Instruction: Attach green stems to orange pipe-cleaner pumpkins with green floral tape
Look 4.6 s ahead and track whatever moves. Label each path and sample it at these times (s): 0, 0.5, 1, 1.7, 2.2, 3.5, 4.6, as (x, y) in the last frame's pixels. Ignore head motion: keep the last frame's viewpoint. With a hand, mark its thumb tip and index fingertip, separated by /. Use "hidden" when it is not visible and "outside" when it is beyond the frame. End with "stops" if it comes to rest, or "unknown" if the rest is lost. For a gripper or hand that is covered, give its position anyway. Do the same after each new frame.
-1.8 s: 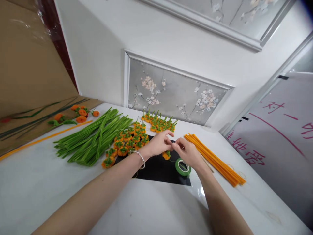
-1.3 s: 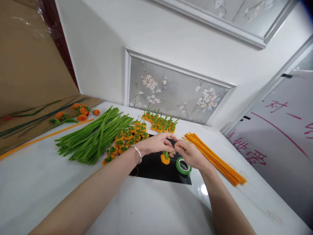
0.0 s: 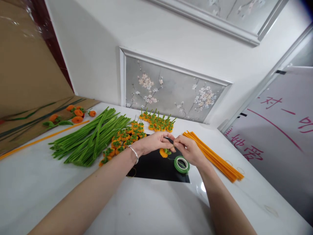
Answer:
orange pipe-cleaner pumpkin: (164, 153) (164, 154) (164, 153) (161, 153) (161, 152) (101, 129) (131, 121)
left hand: (176, 147)/(176, 143) (174, 150)/(172, 152) (175, 148)/(174, 149) (174, 150)/(169, 154) (174, 148)/(171, 152) (111, 120)/(109, 118) (132, 116)/(131, 117)
right hand: (175, 143)/(176, 149) (174, 143)/(175, 149) (175, 143)/(177, 150) (175, 144)/(174, 150) (176, 140)/(176, 149) (179, 140)/(175, 140) (172, 146)/(168, 148)

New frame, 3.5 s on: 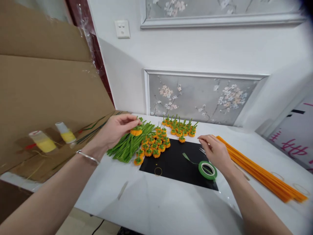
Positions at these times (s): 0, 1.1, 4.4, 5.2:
orange pipe-cleaner pumpkin: (136, 131) (155, 124) hidden hidden
left hand: (142, 123)/(141, 122) (156, 120)/(156, 121) (163, 146)/(165, 144) (168, 149)/(172, 148)
right hand: (201, 141)/(198, 140) (195, 146)/(191, 148) (160, 119)/(160, 120) (163, 116)/(164, 114)

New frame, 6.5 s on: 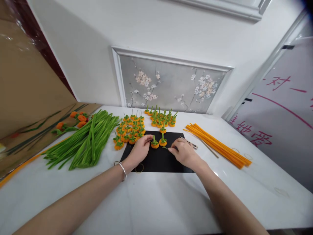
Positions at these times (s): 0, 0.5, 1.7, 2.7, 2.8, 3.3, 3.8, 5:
orange pipe-cleaner pumpkin: (155, 144) (157, 148) (156, 160) (148, 158) (147, 159) (148, 160) (147, 157) (152, 163)
left hand: (152, 142)/(155, 138) (159, 140)/(161, 144) (164, 150)/(165, 157) (155, 152)/(158, 157) (155, 152)/(159, 158) (156, 153)/(161, 157) (156, 148)/(159, 151) (162, 153)/(161, 156)
right hand: (171, 148)/(171, 150) (176, 141)/(175, 143) (179, 141)/(169, 142) (179, 139)/(172, 143) (177, 141)/(171, 144) (173, 147)/(166, 153) (167, 163)/(163, 160) (167, 155)/(165, 152)

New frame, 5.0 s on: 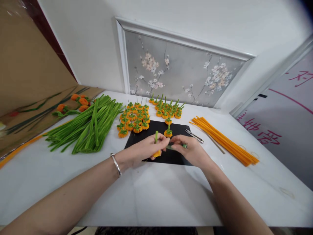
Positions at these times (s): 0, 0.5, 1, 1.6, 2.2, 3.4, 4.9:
orange pipe-cleaner pumpkin: (157, 152) (166, 145) (169, 144) (171, 146) (170, 147) (168, 133) (170, 131)
left hand: (169, 143)/(167, 147) (170, 149)/(165, 141) (172, 144)/(169, 140) (174, 146)/(171, 142) (172, 144)/(172, 144) (170, 129)/(169, 129) (171, 125)/(168, 126)
right hand: (172, 145)/(170, 143) (178, 139)/(175, 135) (181, 141)/(176, 139) (181, 144)/(179, 144) (178, 144)/(176, 143) (170, 130)/(171, 131) (174, 130)/(172, 131)

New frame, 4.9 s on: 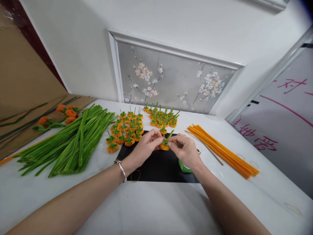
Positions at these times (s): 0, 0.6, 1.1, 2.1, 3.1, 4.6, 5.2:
orange pipe-cleaner pumpkin: (165, 146) (164, 146) (166, 145) (166, 149) (168, 157) (165, 143) (164, 156)
left hand: (166, 139)/(163, 140) (166, 138)/(164, 141) (166, 142)/(168, 141) (170, 148)/(170, 149) (169, 155)/(169, 149) (171, 147)/(174, 145) (173, 147)/(166, 149)
right hand: (169, 143)/(167, 145) (169, 142)/(169, 145) (170, 141)/(169, 143) (172, 144)/(169, 147) (168, 151)/(169, 153) (173, 142)/(173, 146) (169, 151)/(167, 136)

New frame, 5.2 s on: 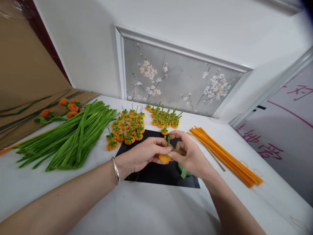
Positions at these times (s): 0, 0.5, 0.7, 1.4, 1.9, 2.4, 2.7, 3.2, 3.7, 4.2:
orange pipe-cleaner pumpkin: (165, 157) (159, 154) (159, 154) (161, 152) (162, 151) (164, 158) (164, 158) (159, 162) stops
left hand: (174, 149)/(167, 151) (168, 152)/(163, 154) (166, 153)/(160, 154) (166, 148)/(164, 151) (168, 146)/(163, 149) (170, 154)/(163, 154) (169, 153)/(163, 155) (166, 159)/(164, 160) (167, 157)/(164, 160) (168, 156)/(165, 160)
right hand: (170, 152)/(169, 136) (170, 148)/(168, 148) (170, 147)/(167, 146) (170, 149)/(163, 149) (170, 148)/(166, 145) (173, 147)/(170, 152) (172, 149)/(170, 152) (168, 152)/(166, 157) (167, 154)/(168, 149) (167, 155)/(167, 153)

